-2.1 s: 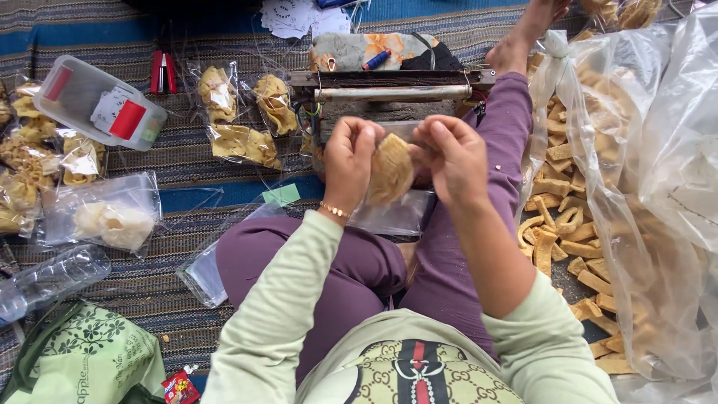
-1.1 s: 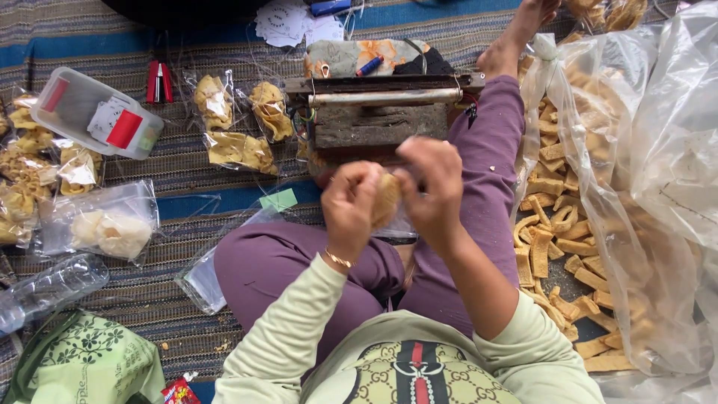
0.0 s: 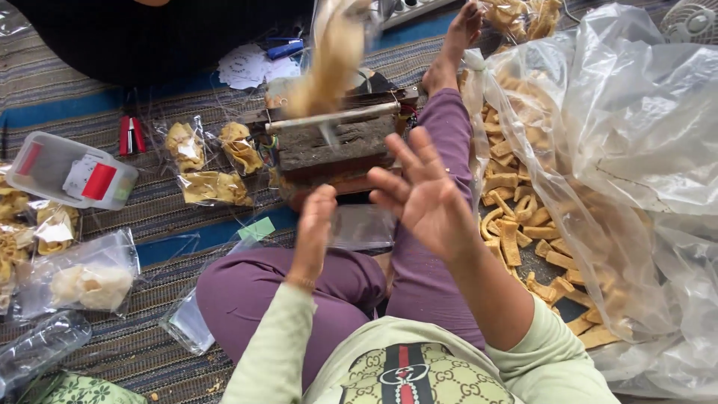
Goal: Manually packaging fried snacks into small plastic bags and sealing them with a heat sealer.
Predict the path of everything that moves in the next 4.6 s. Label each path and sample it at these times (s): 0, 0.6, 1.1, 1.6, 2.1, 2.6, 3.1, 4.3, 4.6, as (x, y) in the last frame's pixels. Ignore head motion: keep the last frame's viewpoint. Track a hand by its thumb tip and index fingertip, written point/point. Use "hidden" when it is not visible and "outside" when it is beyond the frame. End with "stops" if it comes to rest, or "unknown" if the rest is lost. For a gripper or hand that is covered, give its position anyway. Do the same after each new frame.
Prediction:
clear bag of curled fried snacks: (331, 62) (326, 40) (326, 40) (326, 40) (326, 40) (326, 40) (326, 40) (326, 40) hidden
small clear plastic bag: hidden (370, 219) (428, 275) (434, 297) (396, 249) (392, 254) (383, 263) (370, 253) (355, 214)
handful of fried snack strips: hidden hidden hidden (532, 224) (544, 218) (478, 223) (433, 219) (393, 240) (408, 239)
left hand: (329, 214)/(326, 194) (348, 226)/(352, 211) (427, 314)/(438, 277) (401, 277)/(403, 250) (361, 263)/(357, 251) (388, 248)/(398, 245) (386, 239)/(388, 241) (352, 217)/(348, 192) (355, 227)/(363, 206)
right hand: (443, 191)/(410, 138) (517, 274)/(537, 254) (547, 223)/(547, 208) (527, 234)/(543, 220) (538, 221)/(544, 217) (473, 235)/(472, 208) (412, 233)/(412, 196) (403, 249)/(402, 227) (427, 235)/(412, 219)

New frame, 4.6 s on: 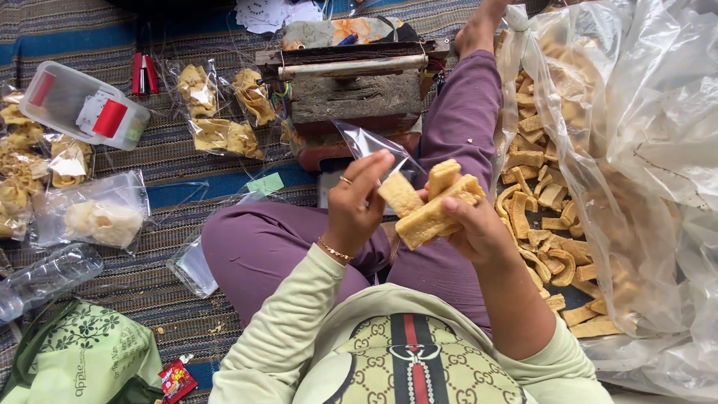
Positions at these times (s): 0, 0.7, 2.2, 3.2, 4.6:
small clear plastic bag: (381, 168) (389, 219) (396, 207) (395, 201) (432, 213)
handful of fried snack strips: (431, 204) (417, 213) (413, 179) (389, 182) (422, 231)
left hand: (379, 182)/(392, 160) (389, 189)/(391, 179) (382, 196)/(397, 163) (389, 197)/(412, 152) (427, 225)/(439, 206)
right hand: (451, 202)/(437, 185) (409, 234)/(417, 207) (436, 190)/(440, 181) (391, 208)/(398, 187) (519, 226)/(534, 212)

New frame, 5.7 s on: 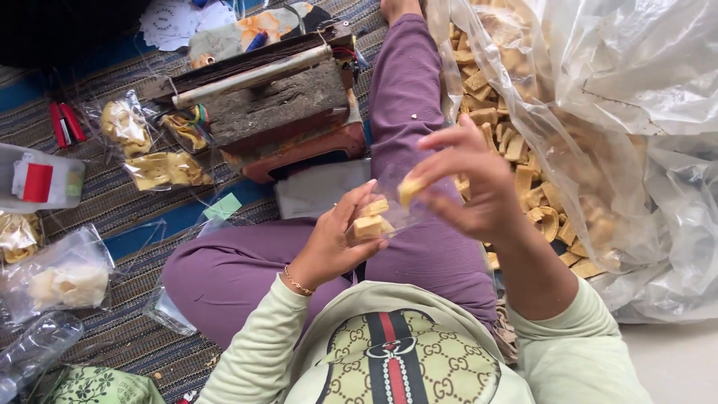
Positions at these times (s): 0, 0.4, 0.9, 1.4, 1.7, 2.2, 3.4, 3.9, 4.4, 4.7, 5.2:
small clear plastic bag: (379, 213) (378, 208) (369, 209) (359, 214) (346, 167) (327, 146) (283, 238) (281, 272) outside outside outside
handful of fried snack strips: (370, 221) (372, 216) (367, 210) (357, 215) (347, 168) (329, 160) (282, 241) (290, 273) outside outside outside
single fried snack strip: (408, 190) (375, 212) (346, 224) (322, 177) (312, 154) (297, 124) hidden hidden hidden hidden hidden
left hand: (385, 247)/(375, 182) (369, 250)/(360, 196) (310, 228)/(309, 228) (286, 225)/(288, 214) (270, 175)/(272, 174) (243, 105)/(243, 108) (191, 236)/(188, 229) (232, 287)/(249, 245) (303, 182)/(310, 201) (319, 206)/(304, 186) (329, 192)/(314, 160)
right hand: (424, 190)/(432, 185) (397, 199)/(394, 195) (372, 219)/(374, 218) (361, 216)/(356, 215) (328, 154)/(322, 156) (307, 82)/(311, 86) (381, 197)/(366, 182) (319, 275)/(300, 253) (489, 171)/(484, 164) (502, 237)/(548, 219) (520, 188)/(537, 175)

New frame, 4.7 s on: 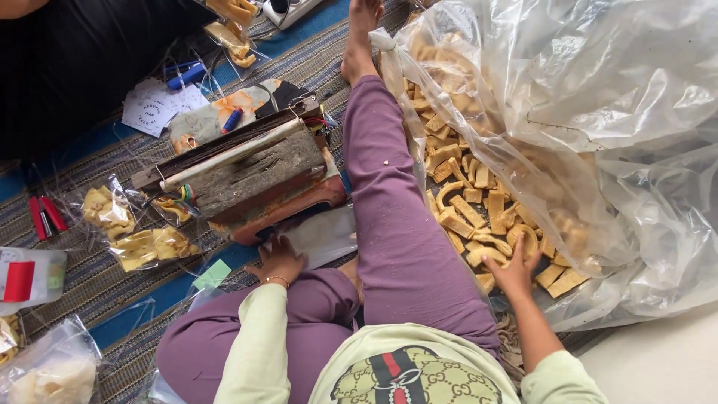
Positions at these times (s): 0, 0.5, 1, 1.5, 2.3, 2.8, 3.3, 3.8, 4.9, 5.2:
small clear plastic bag: (320, 236) (317, 227) (396, 286) (387, 288) (281, 283) (331, 333) (303, 349) (312, 345) (305, 326) (309, 334)
handful of fried snack strips: hidden hidden hidden (445, 183) (468, 181) (321, 313) (289, 365) (292, 345) (293, 312) (298, 324)
left hand: (302, 254)/(285, 237) (308, 241)/(289, 213) (374, 272)/(363, 240) (347, 280)/(347, 255) (280, 306)/(278, 296) (306, 317)/(306, 307) (307, 338)/(309, 295) (324, 339)/(316, 301) (297, 323)/(293, 288) (302, 323)/(296, 284)
right hand: (482, 255)/(520, 230) (489, 204)/(502, 190) (480, 203)/(484, 182) (449, 190)/(450, 177) (471, 184)/(479, 163) (325, 323)/(322, 296) (300, 356)/(291, 356) (301, 343)/(302, 331) (325, 322)/(300, 314) (327, 328)/(299, 317)

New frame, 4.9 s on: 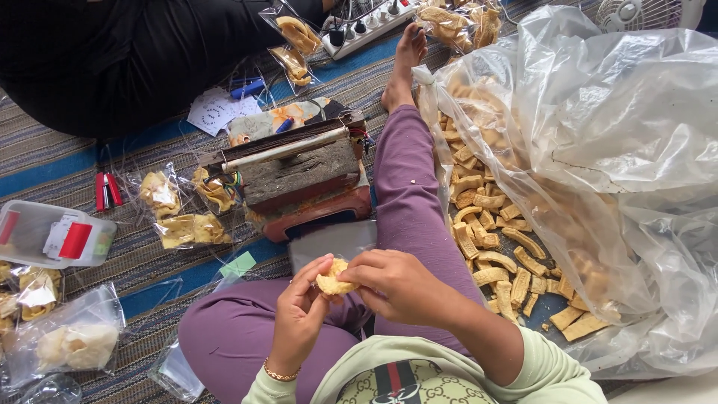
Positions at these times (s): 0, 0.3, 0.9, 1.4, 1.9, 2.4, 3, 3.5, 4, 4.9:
small clear plastic bag: (340, 297) (342, 306) (351, 299) (352, 283) (346, 323) (373, 319) (392, 310) (381, 303) (386, 284) (388, 285)
handful of fried snack strips: (335, 277) (338, 289) (351, 284) (349, 276) (344, 332) (371, 317) (391, 307) (379, 309) (383, 294) (381, 299)
single fried snack strip: hidden hidden hidden hidden hidden hidden hidden hidden (475, 196) (430, 213)
left hand: (331, 296)/(333, 262) (335, 296)/(336, 259) (342, 302)/(346, 268) (343, 297)/(347, 261) (351, 287)/(347, 252) (369, 327)/(379, 298) (392, 343)/(391, 286) (384, 288)/(378, 253) (388, 297)/(389, 274) (383, 285)/(393, 267)
right hand: (362, 293)/(342, 280) (363, 299)/(342, 281) (370, 296)/(361, 285) (431, 269)/(429, 235) (373, 294)/(360, 278) (403, 281)/(400, 273) (411, 294)/(413, 285) (393, 280)/(392, 281) (467, 205)/(467, 201) (454, 201)/(456, 178)

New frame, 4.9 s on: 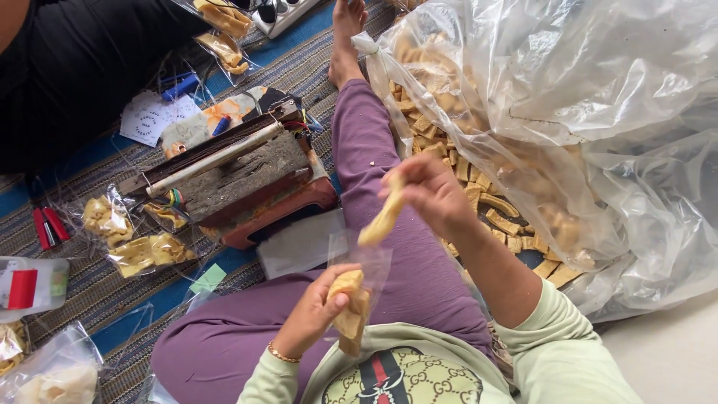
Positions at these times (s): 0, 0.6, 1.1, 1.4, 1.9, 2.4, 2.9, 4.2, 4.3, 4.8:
small clear plastic bag: (356, 292) (346, 323) (331, 324) (302, 270) (289, 262) (277, 256) (271, 228) (291, 258) (292, 268) (273, 319)
handful of fried snack strips: (350, 307) (342, 330) (332, 339) (305, 284) (289, 270) (278, 260) (272, 228) (291, 260) (289, 271) (285, 318)
single fried snack strip: (384, 213) (356, 319) hidden hidden hidden hidden hidden hidden hidden hidden
left hand: (347, 296)/(360, 269) (336, 322)/(357, 293) (323, 319)/(337, 292) (278, 253)/(298, 226) (261, 259)/(260, 229) (236, 257)/(234, 259) (242, 239)/(244, 237) (266, 245)/(268, 238) (247, 260)/(248, 256) (270, 334)/(251, 298)
right hand: (407, 197)/(406, 171) (347, 295)/(344, 291) (329, 305)/(333, 300) (308, 240)/(313, 220) (325, 215)/(312, 219) (315, 228)/(316, 229) (291, 215)/(289, 217) (289, 231)/(288, 229) (312, 228)/(310, 228) (310, 324)/(292, 294)

